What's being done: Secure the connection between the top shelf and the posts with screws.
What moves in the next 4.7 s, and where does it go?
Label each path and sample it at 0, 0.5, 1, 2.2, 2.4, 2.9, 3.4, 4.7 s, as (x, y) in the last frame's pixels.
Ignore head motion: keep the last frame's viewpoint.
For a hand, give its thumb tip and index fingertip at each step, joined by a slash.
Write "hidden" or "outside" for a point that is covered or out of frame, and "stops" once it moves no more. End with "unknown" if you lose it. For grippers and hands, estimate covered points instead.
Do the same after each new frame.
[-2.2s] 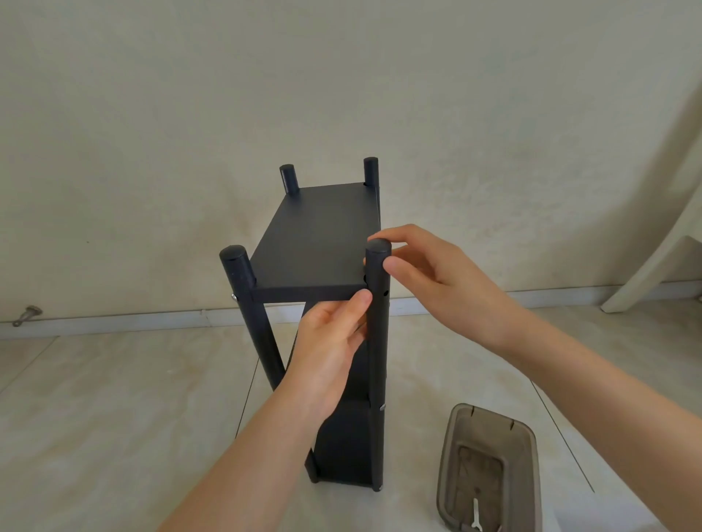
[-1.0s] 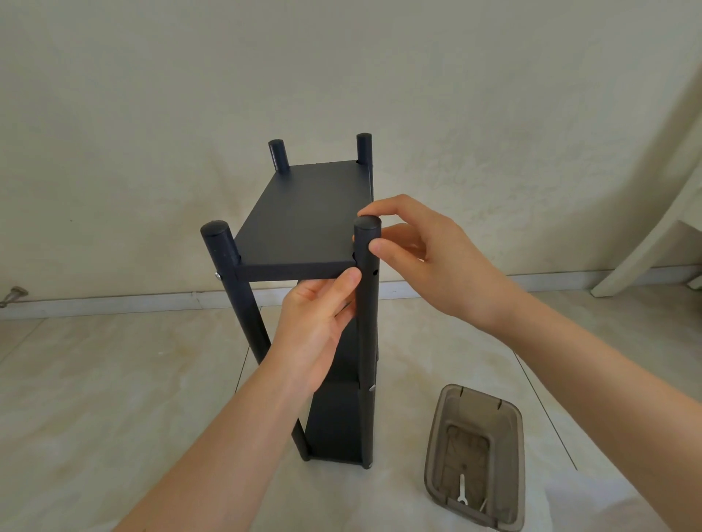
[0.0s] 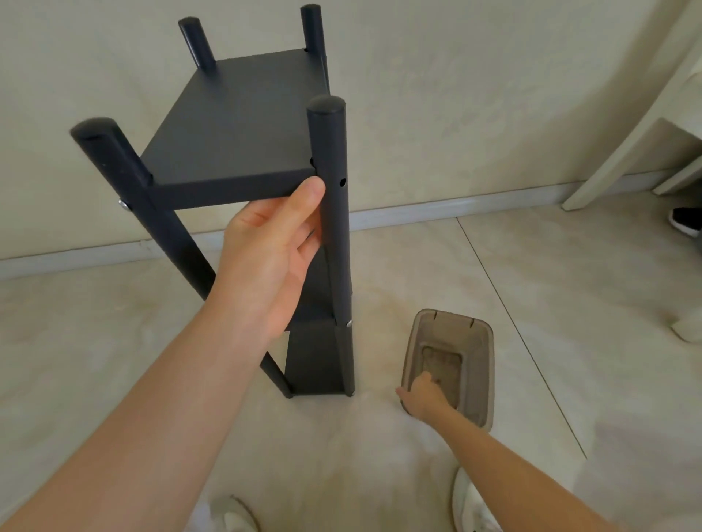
black three-tier shelf rack: (269, 192) (271, 187) (284, 186) (295, 188) (288, 191) (271, 195) (275, 196) (261, 197)
translucent gray plastic container: (449, 367) (409, 362) stops
silver screw: hidden hidden hidden hidden hidden (377, 305) (356, 171) (310, 135)
left hand: (318, 189)/(327, 181) (337, 187)/(343, 177) (337, 191)/(345, 177) (353, 196)/(357, 178) (350, 192)/(350, 174) (340, 197)/(341, 180) (339, 193)/(343, 184) (333, 191)/(339, 179)
right hand: (401, 387)/(420, 384) (369, 404)/(380, 407) (408, 393)/(410, 400) (415, 391)/(409, 395) (401, 371)/(400, 369) (386, 305)/(385, 301) (392, 217)/(402, 209) (368, 190)/(375, 187)

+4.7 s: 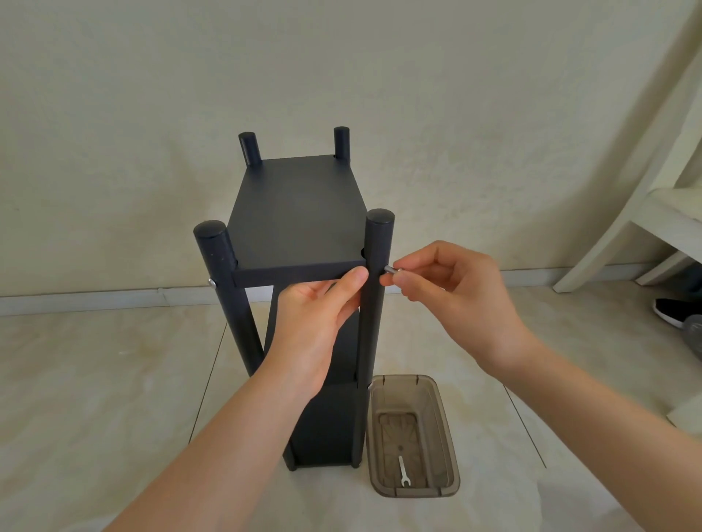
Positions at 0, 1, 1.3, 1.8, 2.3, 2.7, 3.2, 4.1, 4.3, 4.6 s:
black three-tier shelf rack: (307, 271) (306, 272) (308, 271) (306, 271) (306, 271) (305, 271) (307, 273) (317, 279) stops
left hand: (362, 271)/(366, 262) (360, 271)/(359, 262) (361, 273)/(360, 262) (362, 273)/(360, 262) (359, 272)/(358, 262) (358, 272)/(357, 263) (370, 274)/(370, 301) (383, 266)/(361, 254) (382, 266)/(362, 250) (378, 265)/(357, 248)
right hand: (389, 273)/(395, 271) (390, 272)/(392, 269) (387, 271)/(393, 268) (387, 273)/(393, 270) (383, 264)/(390, 268) (387, 270)/(389, 270) (380, 271)/(369, 230) (370, 233)/(354, 249) (373, 244)/(358, 252) (385, 244)/(366, 255)

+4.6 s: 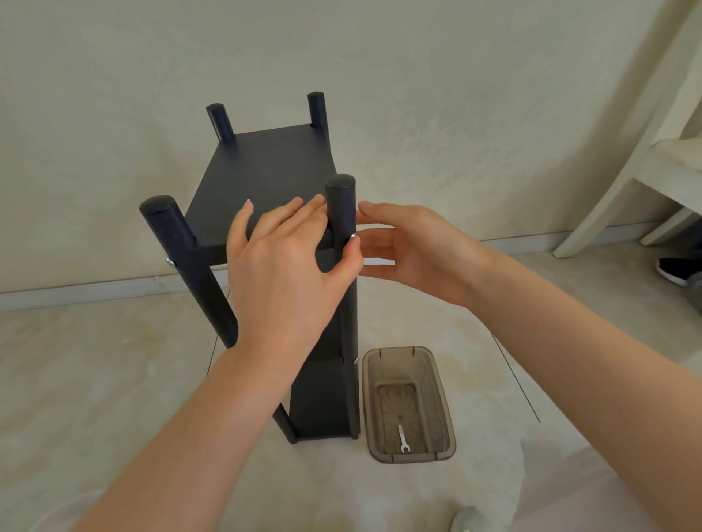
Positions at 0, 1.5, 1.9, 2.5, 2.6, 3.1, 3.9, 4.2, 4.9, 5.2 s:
black three-tier shelf rack: (291, 252) hidden hidden (298, 249) (297, 252) (264, 257) (135, 345) (152, 368) (188, 375) (189, 378)
silver screw: (354, 236) hidden hidden (358, 235) (360, 234) (333, 235) (0, 328) (9, 397) (75, 458) (89, 480)
right hand: (357, 211)/(339, 225) (406, 439)/(402, 429) (406, 446)/(403, 440) (398, 383)/(392, 401) (391, 360)/(386, 374) (348, 290)/(333, 309) (191, 321)/(185, 340) (182, 354)/(179, 366) (183, 398)/(182, 403) (188, 408)/(186, 421)

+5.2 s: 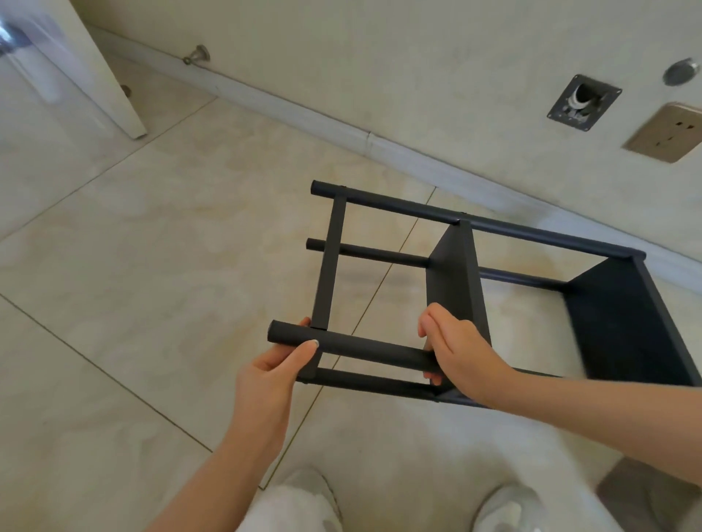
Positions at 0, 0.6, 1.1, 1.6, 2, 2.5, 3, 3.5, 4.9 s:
black three-tier shelf rack: (455, 296) (440, 305) (440, 312) (437, 308) (434, 305) (437, 309) (440, 311) (444, 308) (442, 291)
silver screw: (316, 342) (307, 365) (308, 362) (308, 357) (312, 351) (317, 360) (322, 368) (326, 375) hidden
small metal nut: hidden (381, 316) (360, 239) (346, 216) hidden hidden hidden hidden hidden
left hand: (313, 345)/(319, 329) (306, 369)/(309, 353) (307, 366)/(295, 349) (308, 357)/(291, 357) (314, 350)/(299, 346) (322, 378)/(301, 372) (328, 375)/(305, 370) (335, 377)/(344, 321) (338, 372)/(345, 327)
right hand: (422, 324)/(419, 339) (374, 318)/(376, 315) (359, 237)/(364, 242) (345, 214)/(351, 219) (332, 201)/(337, 214) (326, 209)/(333, 221) (327, 209)/(331, 218) (325, 209)/(330, 216) (333, 356)/(333, 365)

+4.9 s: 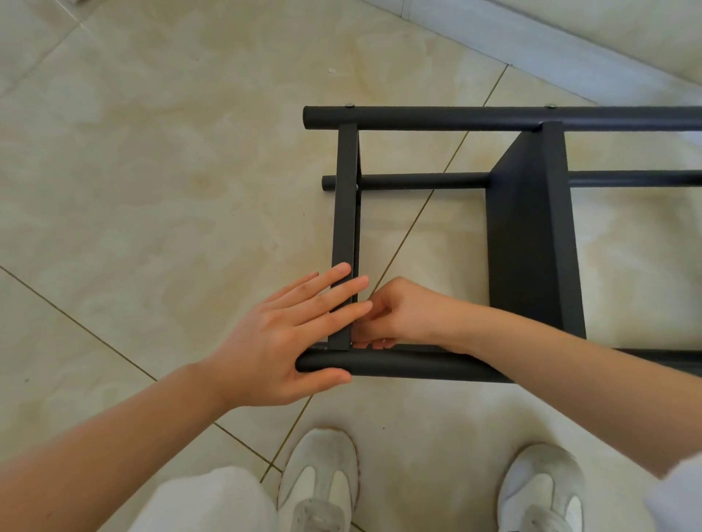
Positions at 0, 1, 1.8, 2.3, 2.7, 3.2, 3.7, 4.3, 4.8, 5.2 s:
right hand: (349, 331)/(349, 345) (346, 332)/(342, 337) (343, 342)/(329, 344) (343, 337)/(332, 344) stops

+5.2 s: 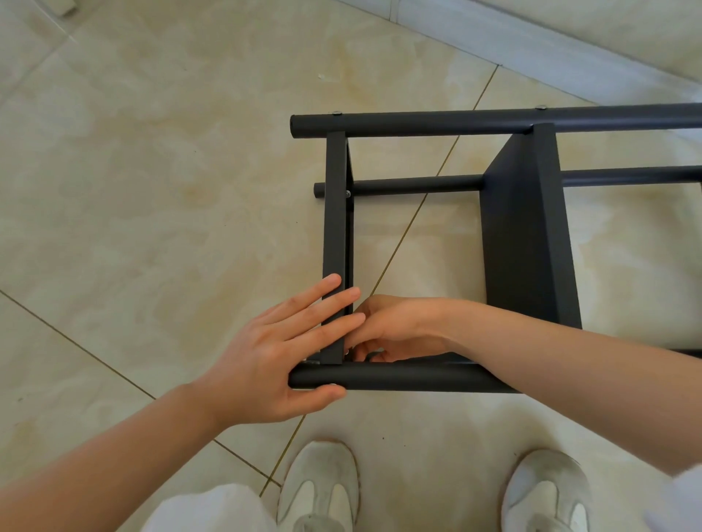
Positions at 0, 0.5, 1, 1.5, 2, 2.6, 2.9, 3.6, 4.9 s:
left hand: (350, 374)/(358, 308) (350, 374)/(360, 307) (349, 373)/(359, 307) (350, 374)/(360, 308) (350, 374)/(359, 310) (350, 371)/(358, 311) (351, 370)/(359, 309) (354, 370)/(325, 276) unknown
right hand: (337, 352)/(332, 357) (340, 354)/(340, 357) (340, 354)/(339, 359) (340, 356)/(338, 359) (339, 353)/(331, 360) (340, 353)/(342, 361) (342, 351)/(341, 361) (390, 353)/(392, 369) unknown

